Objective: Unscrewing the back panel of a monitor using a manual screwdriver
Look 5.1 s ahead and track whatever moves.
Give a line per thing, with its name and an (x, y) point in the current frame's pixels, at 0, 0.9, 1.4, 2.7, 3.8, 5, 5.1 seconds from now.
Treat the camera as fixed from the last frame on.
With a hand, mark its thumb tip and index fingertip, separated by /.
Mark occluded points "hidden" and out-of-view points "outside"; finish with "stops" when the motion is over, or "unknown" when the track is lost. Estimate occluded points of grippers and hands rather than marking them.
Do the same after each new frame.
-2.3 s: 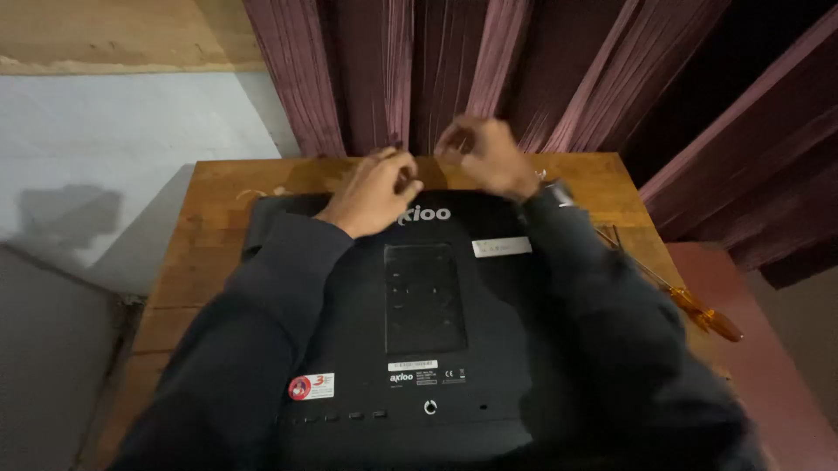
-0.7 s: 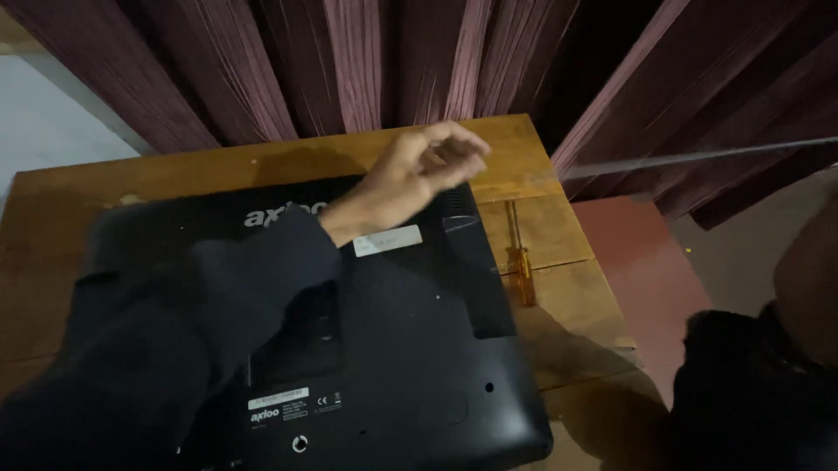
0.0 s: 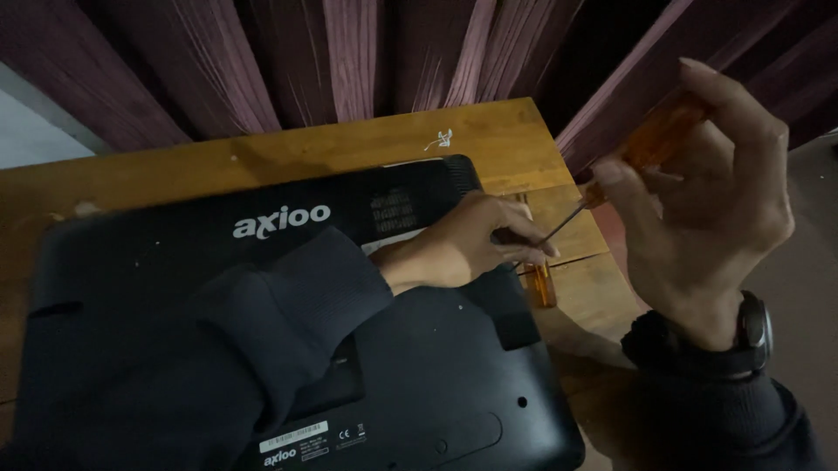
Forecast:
long orange-handled screwdriver: (608, 183) (604, 183) (604, 184) (597, 199) (650, 179) stops
left hand: (535, 258)/(556, 254) (551, 262)/(557, 255) (550, 263)/(554, 255) (539, 268)/(545, 264) (545, 255)/(547, 256) stops
right hand: (599, 154)/(695, 78) (599, 150)/(692, 74) (602, 155)/(692, 71) (599, 126)/(605, 132) (663, 113)/(697, 86) (663, 98)/(699, 123) (654, 105)/(695, 115)

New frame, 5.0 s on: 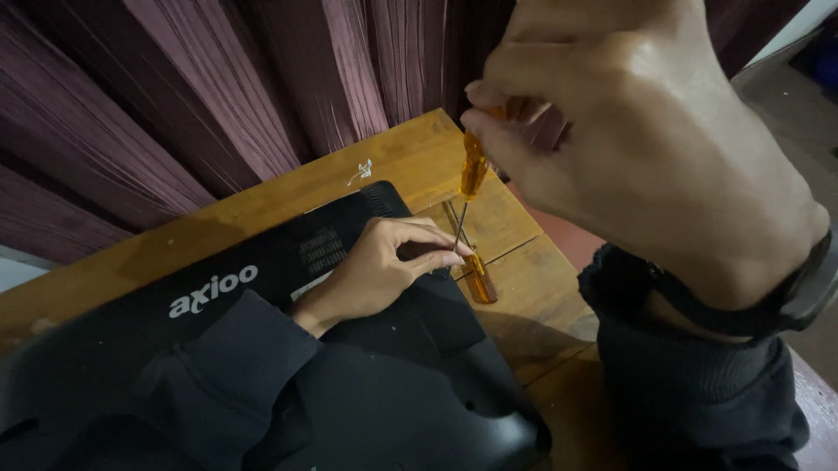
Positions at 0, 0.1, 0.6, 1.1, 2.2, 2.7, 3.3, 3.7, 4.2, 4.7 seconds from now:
left hand: (461, 257)/(473, 253) (461, 260)/(472, 258) (463, 259)/(470, 257) (463, 259)/(469, 258) (460, 262)/(465, 260) (461, 262)/(470, 258) (460, 265)/(460, 267) stops
right hand: (468, 103)/(502, 119) (458, 113)/(493, 113) (473, 110)/(491, 99) (478, 110)/(482, 107) (472, 108)/(488, 123) (487, 109)/(489, 86) (478, 118)/(484, 87) (471, 108)/(481, 109) (462, 107)/(486, 121) (474, 106)/(486, 112)

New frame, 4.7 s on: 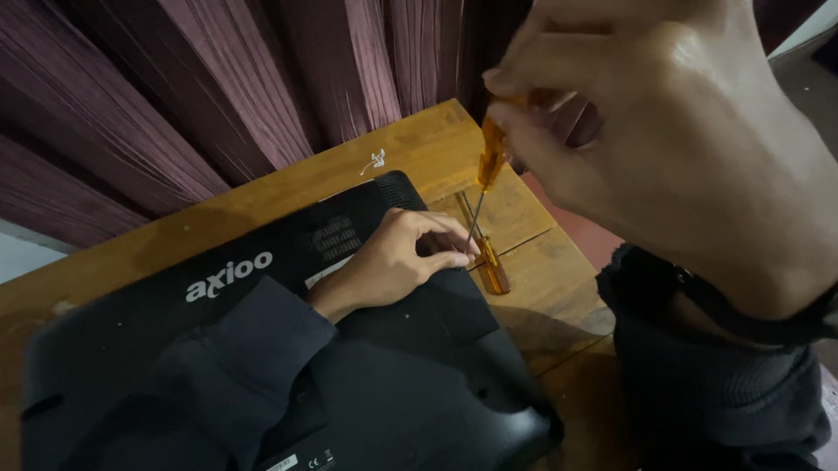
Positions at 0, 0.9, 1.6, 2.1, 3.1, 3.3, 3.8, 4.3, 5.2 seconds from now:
right hand: (496, 92)/(508, 98) (491, 103)/(513, 102) (510, 87)/(511, 83) (506, 79)/(520, 91) (519, 78)/(527, 97) (515, 81)/(522, 87) (500, 71)/(520, 100) (523, 73)/(522, 97) (492, 83)/(499, 88)

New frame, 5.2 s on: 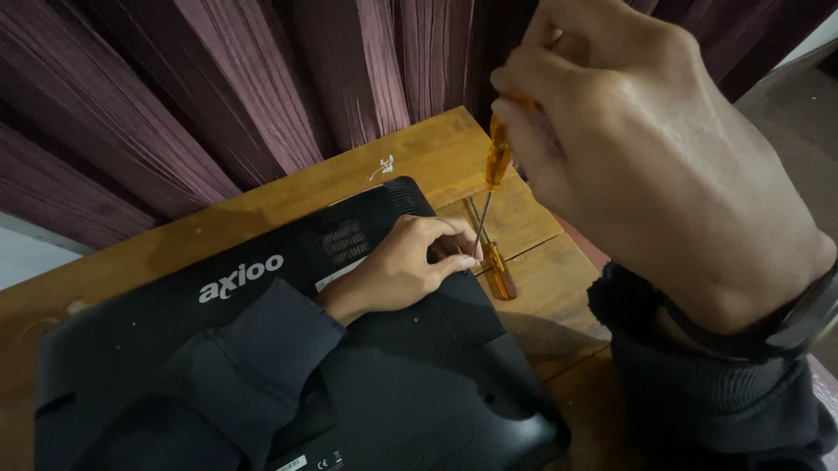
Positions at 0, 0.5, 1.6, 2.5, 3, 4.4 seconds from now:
right hand: (505, 91)/(511, 96) (505, 95)/(516, 81) (513, 92)/(528, 110) (523, 87)/(514, 75) (506, 98)/(514, 98) (496, 122)/(514, 124)

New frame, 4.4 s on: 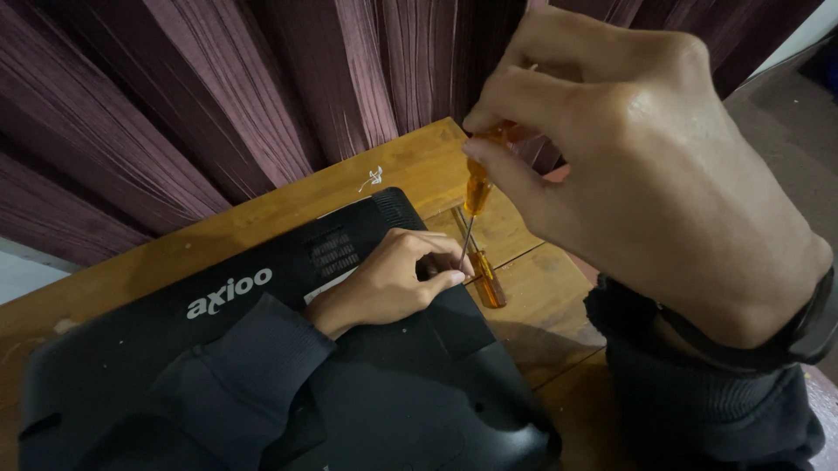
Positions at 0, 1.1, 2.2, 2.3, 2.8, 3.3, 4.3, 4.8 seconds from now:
right hand: (470, 134)/(486, 136) (470, 131)/(491, 135) (468, 127)/(488, 137) (484, 123)/(490, 133) (474, 124)/(481, 131) (477, 104)/(509, 148) (463, 126)/(481, 118) (469, 121)/(475, 120)

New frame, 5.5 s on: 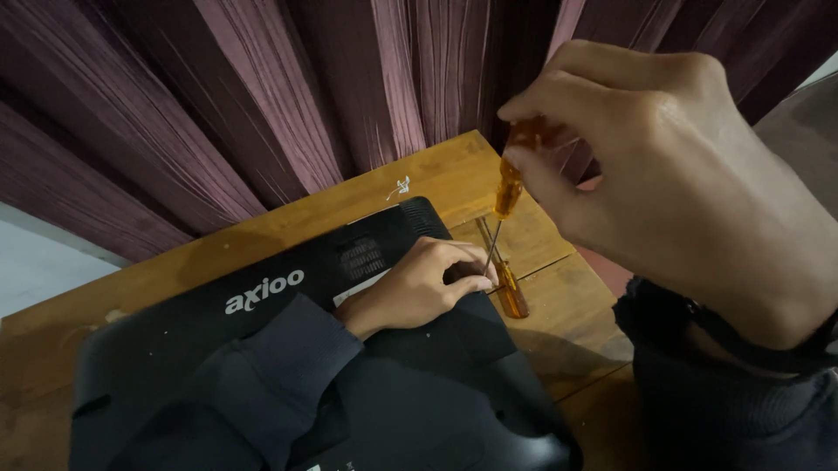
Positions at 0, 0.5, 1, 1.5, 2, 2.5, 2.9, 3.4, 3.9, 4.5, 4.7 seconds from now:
left hand: (492, 281)/(490, 290) (495, 281)/(494, 290) (494, 282)/(496, 290) (493, 281)/(497, 286) (493, 281)/(497, 287) (495, 279)/(497, 288) (494, 281)/(497, 290) (492, 282)/(497, 286) (492, 282)/(497, 286) (489, 276)/(499, 278) (454, 276)/(471, 257)
right hand: (513, 136)/(509, 119) (515, 145)/(509, 116) (514, 133)/(510, 116) (511, 143)/(502, 111) (505, 139)/(508, 137) (508, 138)/(512, 133) (506, 133)/(502, 115) (502, 129)/(506, 125) (504, 126)/(510, 146) (513, 125)/(505, 118) (504, 145)/(510, 140)

